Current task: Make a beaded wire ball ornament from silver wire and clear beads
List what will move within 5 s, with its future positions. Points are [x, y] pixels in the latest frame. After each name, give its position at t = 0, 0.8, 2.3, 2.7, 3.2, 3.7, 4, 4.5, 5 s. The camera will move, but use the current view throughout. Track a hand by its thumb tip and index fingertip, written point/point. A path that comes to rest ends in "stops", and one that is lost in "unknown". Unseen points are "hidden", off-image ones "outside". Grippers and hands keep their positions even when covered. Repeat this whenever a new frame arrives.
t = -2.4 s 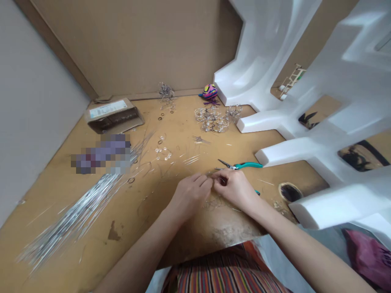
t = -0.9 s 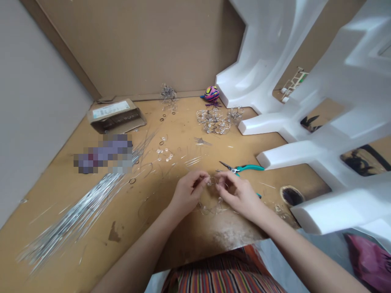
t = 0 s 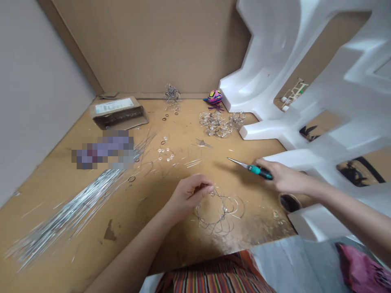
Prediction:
teal-handled needle-nose pliers: [252, 168] [249, 192] [255, 185] [245, 186] [235, 187] stops
beaded wire ornament in progress: [214, 212] [214, 215] [221, 204] [220, 200] [218, 198] [217, 196] [218, 196] [216, 196] [215, 198]
left hand: [212, 187]/[213, 192] [214, 190]/[217, 197] [210, 182]/[210, 192] [207, 179]/[206, 190] [206, 179]/[204, 191] [207, 179]/[204, 191] [208, 180]/[207, 187] [207, 182]/[211, 182] [208, 181]/[210, 184]
right hand: [263, 181]/[252, 175] [272, 195]/[260, 197] [274, 192]/[257, 182] [265, 191]/[255, 182] [249, 190]/[247, 186] [249, 192]/[248, 189] [248, 193]/[249, 190] [249, 191]/[249, 187] [256, 189]/[247, 185]

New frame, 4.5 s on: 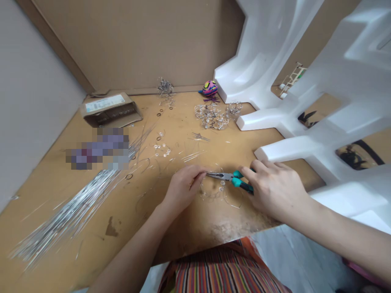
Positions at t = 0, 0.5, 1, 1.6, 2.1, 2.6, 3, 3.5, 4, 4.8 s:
teal-handled needle-nose pliers: [233, 177] [232, 178] [231, 179] [226, 179] [239, 171] [232, 164] [240, 162] stops
beaded wire ornament in progress: [214, 188] [212, 190] [212, 190] [211, 190] [207, 189] [209, 189] [209, 189] [209, 191] [205, 184] [208, 181]
left hand: [204, 174]/[208, 175] [204, 174]/[207, 177] [205, 174]/[208, 176] [202, 175]/[205, 175] [200, 173]/[201, 178] [191, 194]/[200, 176] [197, 199]/[205, 174] [200, 187]/[205, 177] [193, 175]/[197, 174] [197, 172]/[200, 172]
right hand: [247, 181]/[246, 177] [253, 179]/[244, 176] [247, 183]/[244, 177] [240, 183]/[234, 172] [245, 179]/[244, 166] [233, 170]/[236, 160] [226, 180]/[222, 181] [221, 178]/[214, 179] [218, 163]/[210, 160] [213, 165]/[210, 163]

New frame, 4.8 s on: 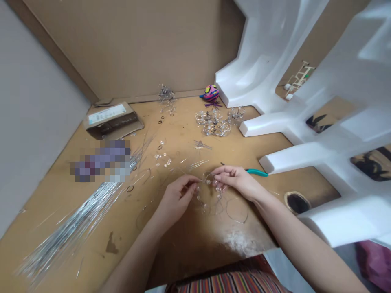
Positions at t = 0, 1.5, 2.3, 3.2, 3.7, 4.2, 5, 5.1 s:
left hand: [198, 186]/[201, 185] [217, 216]/[218, 183] [196, 183]/[199, 182] [185, 176]/[188, 177] [182, 173]/[185, 177] [193, 162]/[195, 162] [198, 164]/[200, 167] [196, 163]/[198, 165]
right hand: [215, 178]/[212, 175] [215, 180]/[210, 177] [215, 176]/[212, 176] [223, 171]/[215, 170] [223, 169]/[216, 165] [224, 166]/[217, 163] [217, 163]/[216, 166] [219, 164]/[219, 166]

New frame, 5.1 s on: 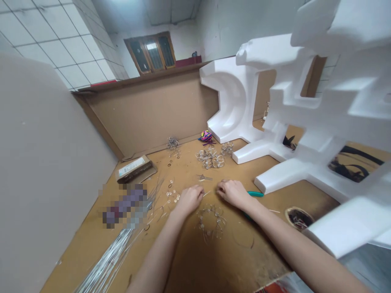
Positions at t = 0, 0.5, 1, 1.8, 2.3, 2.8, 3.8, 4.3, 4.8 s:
left hand: [201, 192]/[203, 194] [208, 192]/[207, 198] [211, 196]/[212, 200] [205, 198]/[206, 200] stops
right hand: [220, 190]/[221, 192] [220, 190]/[223, 193] [217, 193]/[217, 197] [215, 196]/[213, 199] [212, 197]/[212, 199] [212, 195]/[212, 196] [211, 198]/[208, 200] stops

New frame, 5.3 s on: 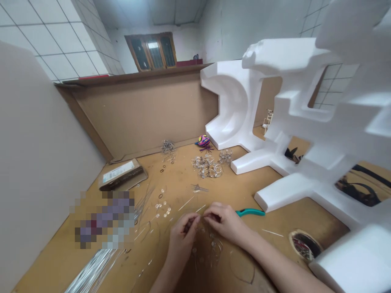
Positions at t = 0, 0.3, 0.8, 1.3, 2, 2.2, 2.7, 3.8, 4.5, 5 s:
teal-handled needle-nose pliers: [241, 212] [241, 212] [241, 212] [241, 212] [241, 212] [241, 212] [241, 212] [241, 212] [241, 212] [232, 222]
right hand: [208, 218]/[204, 221] [208, 218]/[205, 221] [207, 219]/[204, 221] [207, 219]/[204, 222] [206, 218]/[202, 221] [205, 218]/[202, 220] [206, 218]/[203, 220] [207, 217]/[203, 219] [205, 218]/[204, 220] [232, 220]/[227, 210]

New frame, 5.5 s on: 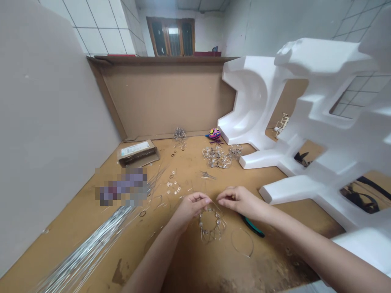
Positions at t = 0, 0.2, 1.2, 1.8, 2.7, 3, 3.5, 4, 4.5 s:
teal-handled needle-nose pliers: [244, 217] [244, 217] [241, 207] [240, 207] [244, 201] [242, 200] [242, 201] [239, 200] [245, 197]
left hand: [212, 198]/[210, 203] [214, 201]/[211, 205] [215, 200]/[213, 204] [213, 198]/[211, 202] [212, 199]/[210, 204] [212, 199]/[211, 204] [213, 200]/[211, 205] [212, 196]/[209, 202] [212, 206]/[205, 214]
right hand: [221, 202]/[217, 205] [216, 206]/[214, 212] [230, 211]/[226, 205] [250, 227]/[244, 198] [251, 197]/[244, 190] [252, 194]/[242, 190] [252, 194]/[242, 191] [256, 202]/[248, 200] [260, 201]/[253, 195]

